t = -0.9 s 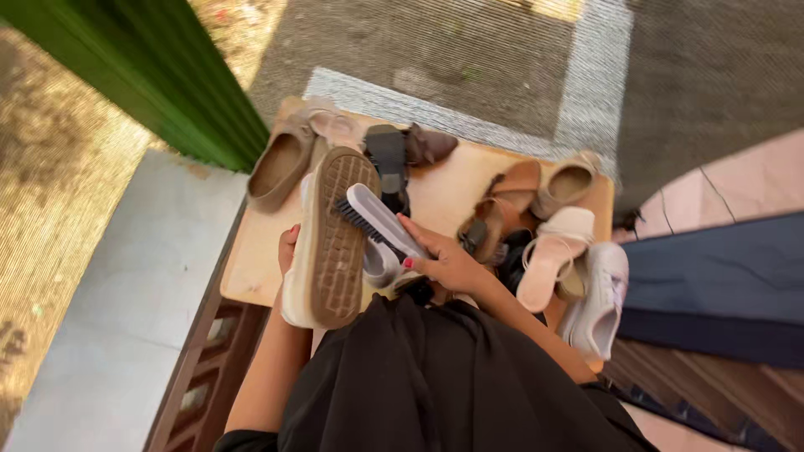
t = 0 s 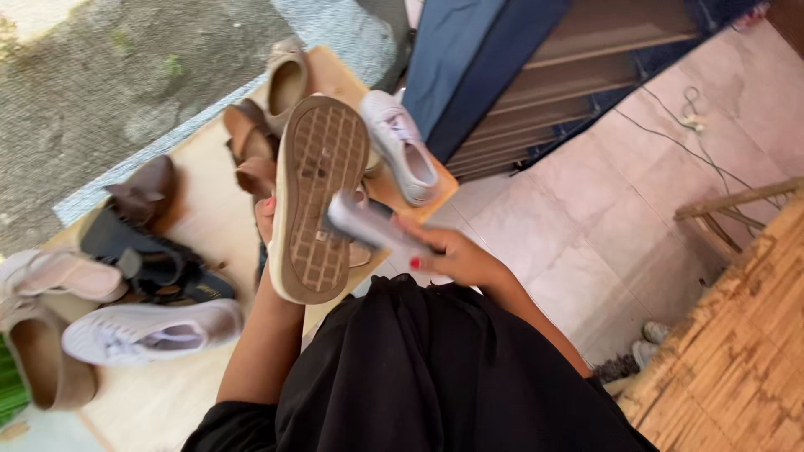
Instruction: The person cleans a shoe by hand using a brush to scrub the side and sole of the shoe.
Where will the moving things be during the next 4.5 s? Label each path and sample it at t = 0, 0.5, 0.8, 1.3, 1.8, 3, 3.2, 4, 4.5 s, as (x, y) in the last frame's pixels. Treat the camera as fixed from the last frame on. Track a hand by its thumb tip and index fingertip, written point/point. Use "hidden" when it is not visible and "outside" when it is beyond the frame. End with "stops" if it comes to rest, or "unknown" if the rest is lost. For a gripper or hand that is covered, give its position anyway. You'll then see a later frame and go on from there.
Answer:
cream sneaker with brown sole: (318, 198) (493, 186) (556, 191) (631, 160) (736, 139) (727, 334) (738, 368) (780, 404) outside
white shoe brush with dark bristles: (374, 227) (536, 231) (593, 235) (648, 211) (739, 175) (748, 381) (731, 406) (798, 422) (759, 420)
left hand: (272, 207)/(322, 172) (472, 167)/(494, 168) (541, 171)/(561, 174) (619, 135)/(640, 154) (706, 160)/(776, 97) (765, 317)/(748, 330) (756, 363)/(764, 324) (748, 404)/outside (784, 362)/outside
right hand: (410, 263)/(397, 217) (565, 272)/(557, 226) (618, 282)/(615, 235) (643, 258)/(666, 220) (712, 212)/(770, 189) (697, 391)/(738, 404) (679, 419)/(717, 427) (739, 438)/outside (704, 427)/(758, 448)

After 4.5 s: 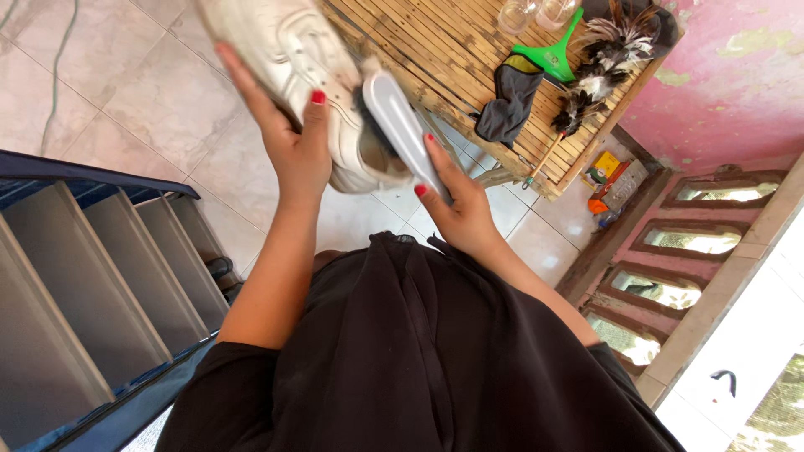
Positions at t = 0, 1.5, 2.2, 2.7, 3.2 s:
cream sneaker with brown sole: (308, 78) (91, 17) outside outside outside
white shoe brush with dark bristles: (400, 128) (234, 101) (13, 60) outside outside
left hand: (320, 99)/(228, 55) (22, 3)/outside outside outside outside
right hand: (418, 191)/(430, 137) (274, 143)/(258, 94) (51, 85)/(87, 107) outside outside

